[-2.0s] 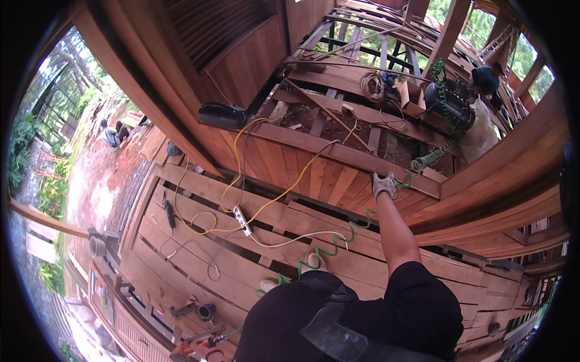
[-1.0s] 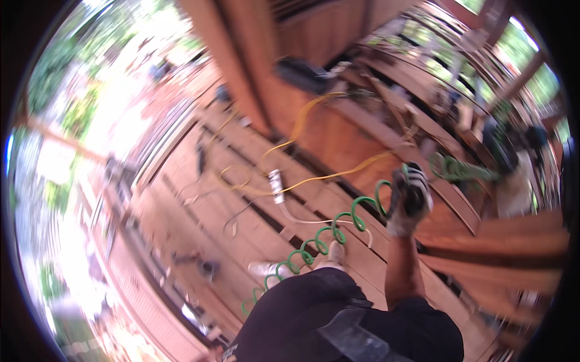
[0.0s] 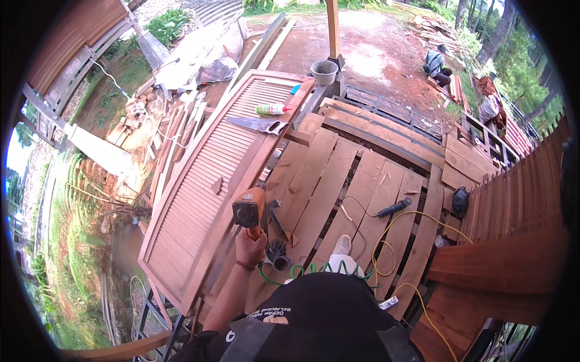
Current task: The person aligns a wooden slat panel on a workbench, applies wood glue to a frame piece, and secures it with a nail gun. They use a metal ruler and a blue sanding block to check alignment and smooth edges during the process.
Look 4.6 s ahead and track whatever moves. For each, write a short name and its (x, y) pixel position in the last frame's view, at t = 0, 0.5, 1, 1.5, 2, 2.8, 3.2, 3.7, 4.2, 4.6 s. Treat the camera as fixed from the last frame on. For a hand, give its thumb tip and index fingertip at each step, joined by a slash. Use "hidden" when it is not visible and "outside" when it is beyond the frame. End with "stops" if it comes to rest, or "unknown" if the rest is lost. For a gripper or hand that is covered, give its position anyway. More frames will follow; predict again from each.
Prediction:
orange pneumatic nail gun: (251, 214) (296, 110) (334, 68) (349, 59) (333, 78) (319, 89) (322, 89) (318, 92) (319, 94) (327, 90)
green coiled air hose: (317, 269) (345, 163) (351, 109) (354, 74) (347, 79) hidden hidden hidden hidden hidden
left hand: (263, 233)/(261, 232) (313, 127)/(308, 125) (338, 75)/(333, 74) (305, 86)/(305, 90) (298, 78)/(297, 78) (299, 83)/(297, 86) (302, 81)/(299, 85) (297, 92)/(303, 83) (297, 91)/(303, 85) (299, 82)/(295, 79)
right hand: (386, 316)/(389, 317) (353, 159)/(354, 141) (328, 86)/(332, 83) (344, 67)/(345, 65) (331, 81)/(333, 83) (319, 89)/(320, 88) (323, 92)/(324, 89) (322, 94)/(323, 89) (324, 95)/(325, 91) (327, 92)/(328, 91)

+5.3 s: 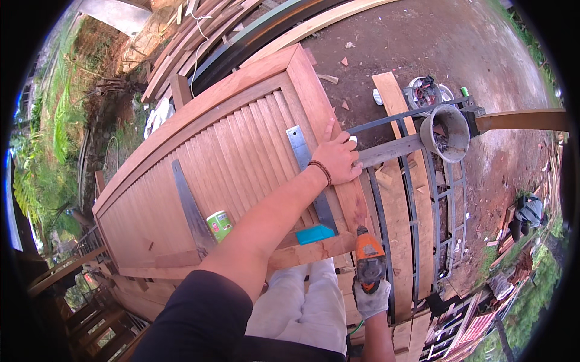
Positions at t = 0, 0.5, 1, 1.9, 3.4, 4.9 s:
orange pneumatic nail gun: (369, 259) (375, 263) (373, 262) (373, 259) (374, 262) (380, 276)
left hand: (360, 166)/(350, 162) (360, 165)/(352, 160) (361, 168)/(352, 160) (338, 112)/(304, 90) (351, 144)/(317, 114) (322, 230)/(317, 223)
right hand: (354, 282)/(362, 272) (359, 285)/(364, 280) (358, 284)/(362, 281) (358, 280)/(360, 280) (358, 281)/(360, 278) (359, 297)/(371, 287)

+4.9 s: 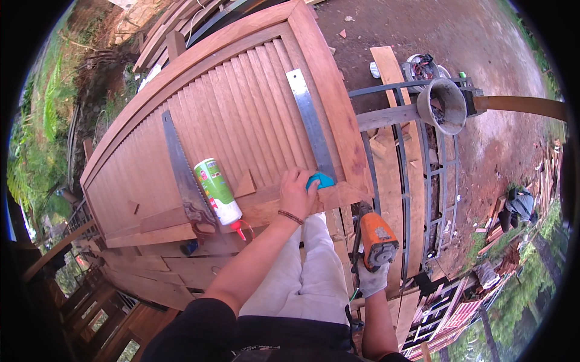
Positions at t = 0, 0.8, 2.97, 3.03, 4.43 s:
orange pneumatic nail gun: (375, 239) (374, 238) (387, 158) (389, 159) (377, 139)
green coiled air hose: (353, 296) hidden (374, 268) (375, 269) (373, 255)
metal try square with blue handle: (313, 128) (320, 126) (326, 133) (327, 134) (327, 128)
left hand: (317, 184)/(312, 175) (325, 181)/(321, 174) (313, 108)/(307, 109) (310, 109)/(306, 109) (313, 104)/(311, 107)
right hand: (354, 261)/(366, 251) (352, 259)/(362, 249) (371, 184)/(379, 175) (374, 185)/(381, 176) (364, 163)/(372, 157)

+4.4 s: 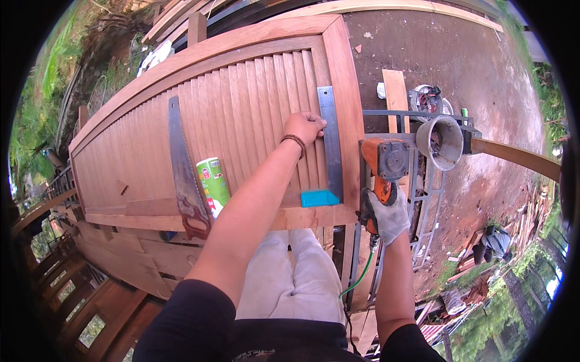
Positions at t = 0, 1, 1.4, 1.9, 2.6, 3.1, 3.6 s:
orange pneumatic nail gun: (382, 172) (374, 145) (373, 145) (374, 144) (375, 140) (372, 142) (371, 142)
green coiled air hose: (360, 275) (364, 259) stops
left hand: (325, 121)/(322, 123) (327, 125)/(324, 128) (325, 125)/(322, 127) (328, 125)/(324, 127) (320, 209)/(322, 190) (320, 209)/(322, 191) unknown
right hand: (366, 192)/(374, 187) (360, 167)/(365, 162) (360, 165)/(364, 165) (359, 165)/(362, 164) (360, 163)/(363, 161) stops

